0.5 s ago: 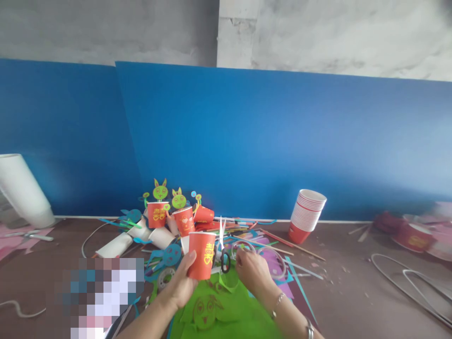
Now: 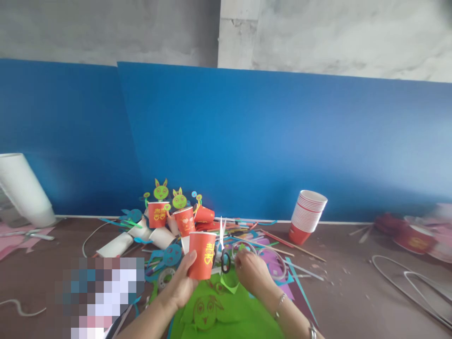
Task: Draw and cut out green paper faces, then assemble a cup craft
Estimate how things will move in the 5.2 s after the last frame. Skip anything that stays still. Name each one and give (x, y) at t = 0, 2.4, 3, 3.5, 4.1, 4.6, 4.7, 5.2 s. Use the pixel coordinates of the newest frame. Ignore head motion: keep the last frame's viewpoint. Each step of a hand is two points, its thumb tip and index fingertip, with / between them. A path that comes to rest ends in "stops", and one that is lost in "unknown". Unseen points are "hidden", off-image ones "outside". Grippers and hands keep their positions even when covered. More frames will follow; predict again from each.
black-handled scissors: (222, 248) (222, 248) (225, 245) (233, 268) (238, 290) (235, 283) (235, 283) (232, 276)
left hand: (196, 250)/(205, 244) (196, 249)/(205, 242) (203, 258)/(213, 246) (218, 259)/(210, 245) (212, 257)/(206, 242) stops

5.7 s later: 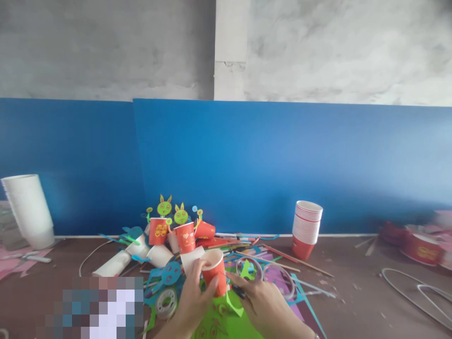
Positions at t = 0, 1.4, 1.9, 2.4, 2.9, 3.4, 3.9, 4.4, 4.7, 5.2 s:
red paper cup with gold print: (214, 271) (211, 268) (213, 269) (214, 268) (218, 270) (211, 267) (206, 269) (210, 277) (210, 276) (217, 280)
black-handled scissors: (237, 290) hidden (238, 278) (237, 308) (242, 300) (247, 290) (235, 304) (239, 297) stops
thin wooden stick: hidden hidden hidden hidden hidden hidden hidden hidden (259, 244) (244, 250)
left hand: (216, 277)/(212, 267) (210, 275)/(212, 281) (212, 276)/(215, 280) (215, 276)/(217, 279) (212, 267)/(205, 251) (221, 277)/(209, 254) (216, 271)/(206, 256) (219, 274)/(212, 259) (218, 274)/(212, 259) (222, 287)/(223, 262)

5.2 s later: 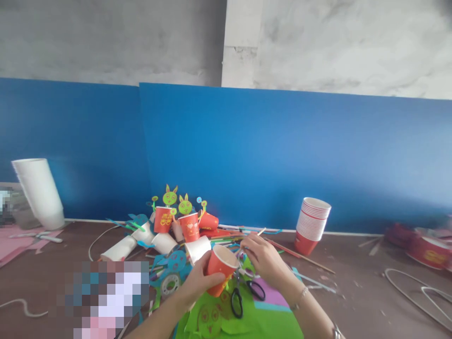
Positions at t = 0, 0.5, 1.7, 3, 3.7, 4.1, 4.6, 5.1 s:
red paper cup with gold print: (221, 269) (223, 272) (225, 276) (220, 269) (217, 263) stops
thin wooden stick: (249, 243) (245, 248) (244, 250) (245, 249) (241, 260) (238, 262) (238, 265) (237, 266)
left hand: (226, 276)/(226, 252) (225, 280)/(228, 255) (224, 284)/(229, 257) (217, 265)/(222, 249) (220, 265)/(217, 245) (225, 275)/(216, 248) (226, 277)/(219, 250) (228, 278)/(221, 252)
right hand: (247, 247)/(241, 251) (243, 252)/(240, 258) (245, 253)/(241, 259) (242, 251)/(239, 258) (241, 259)/(230, 261) (245, 266)/(233, 265) (246, 269)/(233, 268) (246, 269)/(230, 265)

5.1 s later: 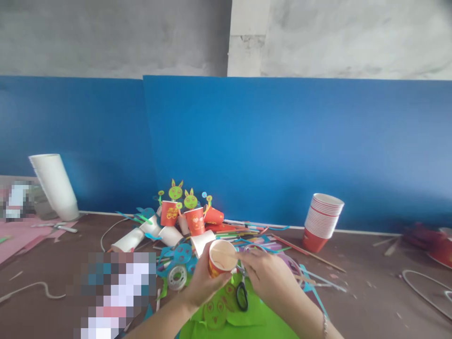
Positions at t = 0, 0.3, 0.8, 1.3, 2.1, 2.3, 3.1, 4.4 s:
red paper cup with gold print: (222, 259) (223, 259) (218, 253) (250, 295) (243, 287) (230, 260) (223, 259) (214, 244)
thin wooden stick: (242, 261) (241, 263) (250, 263) (247, 283) (264, 245) (262, 240) (251, 246) hidden
left hand: (233, 272)/(226, 247) (235, 273)/(226, 245) (229, 263)/(216, 238) (248, 332)/(247, 261) (233, 276)/(238, 253) (215, 254)/(222, 244) (233, 274)/(223, 241) (219, 258)/(214, 234)
right hand: (251, 264)/(235, 260) (247, 271)/(231, 264) (270, 276)/(257, 273) (247, 240)/(246, 263) (269, 223)/(270, 236) (277, 222)/(276, 233) (266, 227)/(262, 240) unknown

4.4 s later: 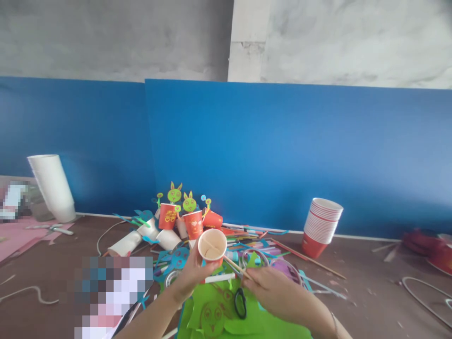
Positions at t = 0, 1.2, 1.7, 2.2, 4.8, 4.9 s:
red paper cup with gold print: (212, 249) (203, 254) (202, 254) (201, 252) (220, 257) (223, 259)
black-handled scissors: (242, 290) (242, 290) (242, 290) (242, 290) (256, 259) (240, 264)
left hand: (217, 263)/(213, 237) (189, 237)/(200, 232) (189, 237)/(201, 232) (190, 238)/(198, 234) (227, 268)/(221, 244) (230, 273)/(225, 247)

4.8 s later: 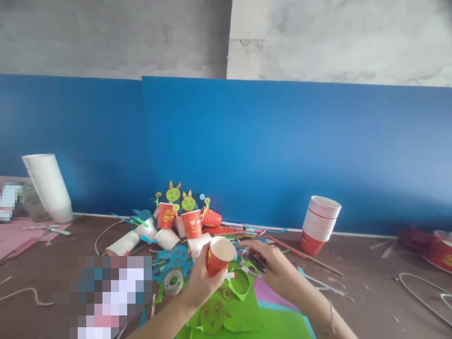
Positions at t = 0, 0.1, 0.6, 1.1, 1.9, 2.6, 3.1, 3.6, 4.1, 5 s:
black-handled scissors: (256, 258) (239, 263) (233, 270) (236, 271) (240, 279) (248, 278) (246, 268) (245, 277) stops
thin wooden stick: hidden hidden hidden hidden hidden hidden hidden (247, 248) (259, 290) (253, 275)
left hand: (226, 267)/(220, 243) (229, 271)/(224, 246) (232, 275)/(224, 246) (231, 275)/(224, 252) (230, 277)/(225, 252) (224, 267)/(218, 245) (221, 265)/(210, 240) (223, 266)/(211, 241) (224, 268)/(215, 244) (225, 269)/(215, 248)
right hand: (258, 261)/(239, 247) (250, 263)/(230, 254) (247, 267)/(226, 258) (251, 274)/(227, 260) (248, 276)/(228, 265) (262, 272)/(238, 261) (260, 269)/(259, 270) (261, 265)/(256, 264) (252, 285)/(252, 303) (254, 279)/(260, 295)

